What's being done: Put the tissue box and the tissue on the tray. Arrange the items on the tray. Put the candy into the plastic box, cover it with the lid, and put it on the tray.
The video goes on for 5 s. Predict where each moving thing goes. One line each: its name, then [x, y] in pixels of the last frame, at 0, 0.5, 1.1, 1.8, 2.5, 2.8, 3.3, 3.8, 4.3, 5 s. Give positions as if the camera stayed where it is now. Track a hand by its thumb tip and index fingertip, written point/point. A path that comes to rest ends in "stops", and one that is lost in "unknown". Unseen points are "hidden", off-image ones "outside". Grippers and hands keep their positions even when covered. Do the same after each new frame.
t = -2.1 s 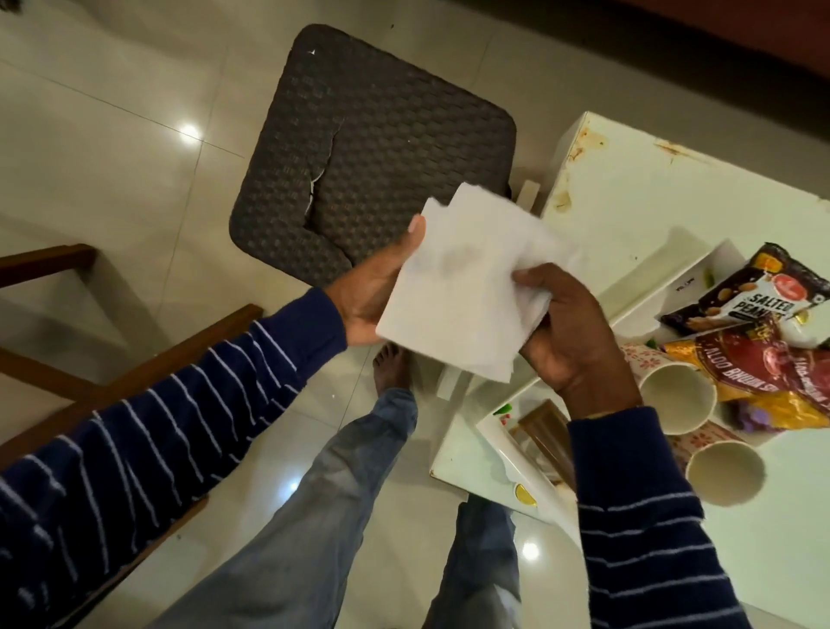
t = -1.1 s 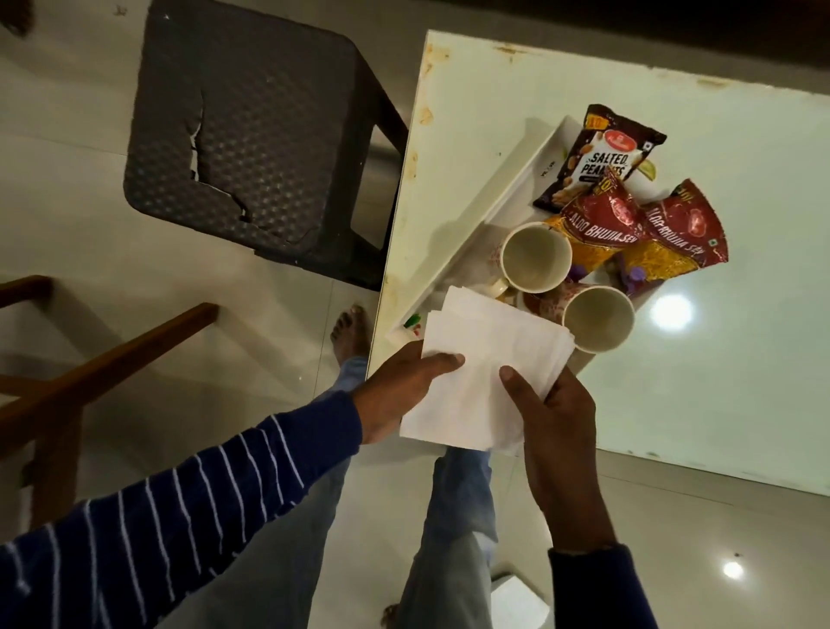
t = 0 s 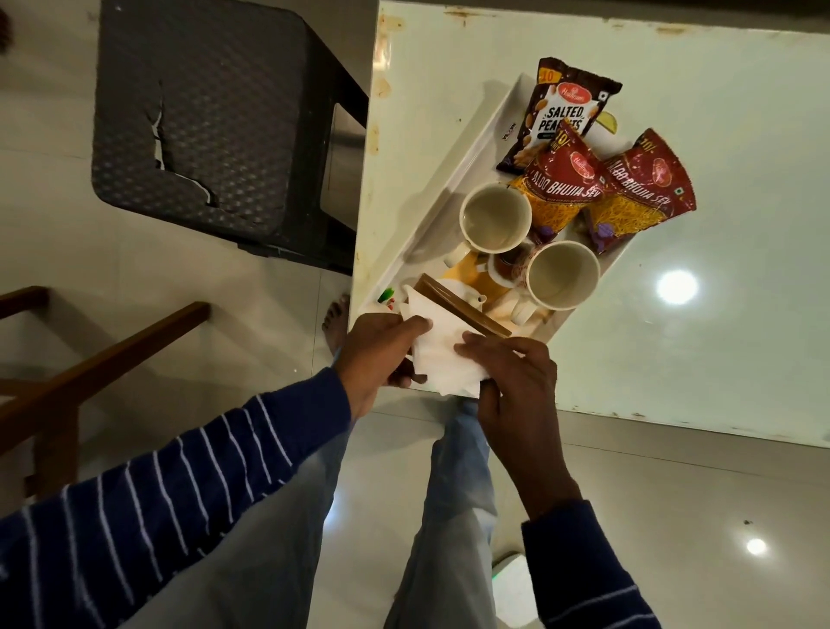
white paper tissues: [445, 346] [449, 326] [655, 230] stops
white serving tray: [506, 233] [506, 233] [506, 233] [507, 242] [649, 239] [705, 245] [723, 244] [729, 239] stops
left hand: [424, 321]/[418, 330] [430, 296]/[419, 327] [375, 347]/[384, 361] [429, 361]/[417, 347] [488, 272]/[473, 251] [564, 216]/[556, 192] [578, 208]/[562, 184] [586, 212]/[572, 186] [602, 262]/[568, 236] outside
right hand: [477, 372]/[464, 343] [480, 349]/[484, 332] [718, 196]/[710, 169] [607, 117]/[597, 120] [828, 184]/[803, 181] outside outside outside outside outside

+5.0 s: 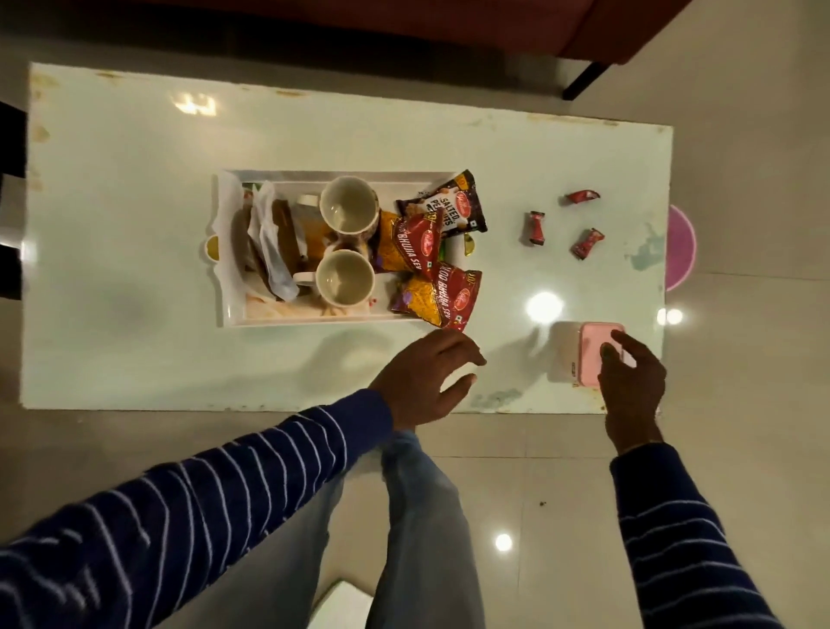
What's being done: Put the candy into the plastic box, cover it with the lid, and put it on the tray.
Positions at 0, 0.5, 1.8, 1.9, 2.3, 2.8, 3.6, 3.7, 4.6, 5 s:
clear plastic box: [590, 354] [601, 347] [562, 330] [564, 327] [561, 321] [538, 304] [540, 291] [541, 291] [537, 286] [534, 296]
pink plastic lid: [600, 354] [606, 344] [650, 336] [641, 343] [633, 340] stops
red wrapped candy: [587, 243] [587, 243] [587, 243] [587, 243] [587, 243] [604, 275] [594, 286] stops
red wrapped candy: [582, 196] [582, 196] [582, 196] [582, 196] [582, 196] [582, 196] [582, 196] [576, 199] [604, 283] [604, 283]
red wrapped candy: [536, 227] [536, 227] [536, 227] [536, 227] [536, 227] [536, 227] [536, 227] [536, 227] [536, 227] [566, 263]
left hand: [475, 379]/[482, 361] [532, 397]/[531, 328] [571, 369]/[539, 297] [572, 363]/[539, 294] [569, 359]/[535, 285] [547, 342]/[509, 275] [553, 328]/[503, 265] [553, 327]/[504, 265] [551, 318]/[505, 266] [547, 326]/[504, 274]
right hand: [606, 348]/[615, 334] [570, 358]/[614, 328] [652, 339]/[642, 326] [644, 341]/[635, 332] [617, 294]/[620, 264] [602, 277]/[594, 268] [592, 222]/[582, 189] [593, 219]/[578, 190] [554, 233]/[545, 211] [568, 261]/[568, 261]

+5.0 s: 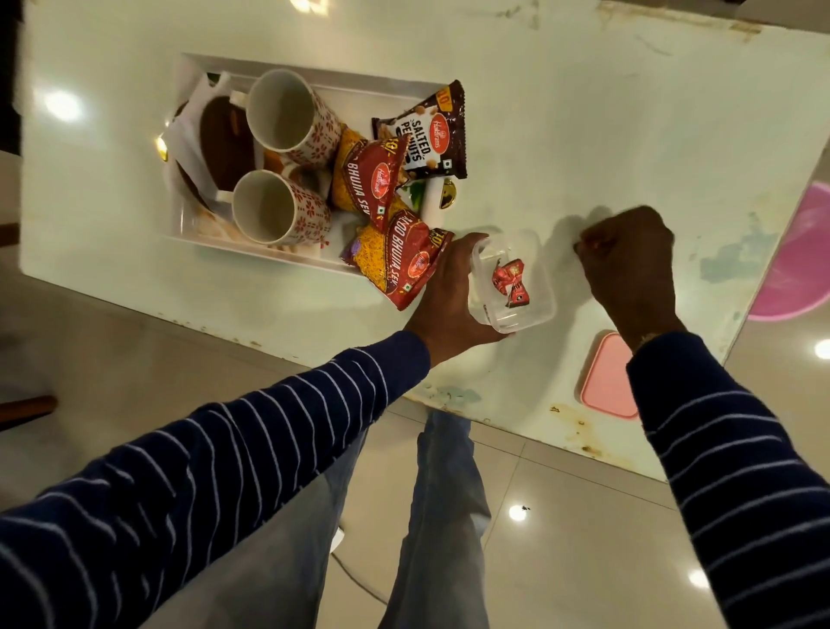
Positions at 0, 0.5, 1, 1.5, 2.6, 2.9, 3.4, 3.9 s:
clear plastic box: [512, 281] [510, 282] [510, 295] [515, 307] [543, 333] [544, 334] [554, 332] [583, 261]
pink plastic lid: [613, 376] [613, 376] [623, 378] [552, 309] [551, 339] [550, 340] [557, 336] [588, 262]
red wrapped candy: [580, 245] [516, 278] [516, 278] [516, 278] hidden hidden hidden hidden
left hand: [521, 325]/[486, 242] [517, 329]/[491, 241] [516, 341]/[495, 254] [525, 351]/[503, 259] [534, 387]/[527, 294] [535, 396]/[534, 298] [550, 311]/[549, 271] [567, 254]/[554, 211]
right hand: [589, 243]/[590, 243] [585, 300]/[621, 265] [594, 372]/[652, 374] [540, 317]/[558, 282] [613, 337]/[572, 331] [610, 338]/[562, 339] [613, 334]/[562, 330] [634, 266]/[604, 275]

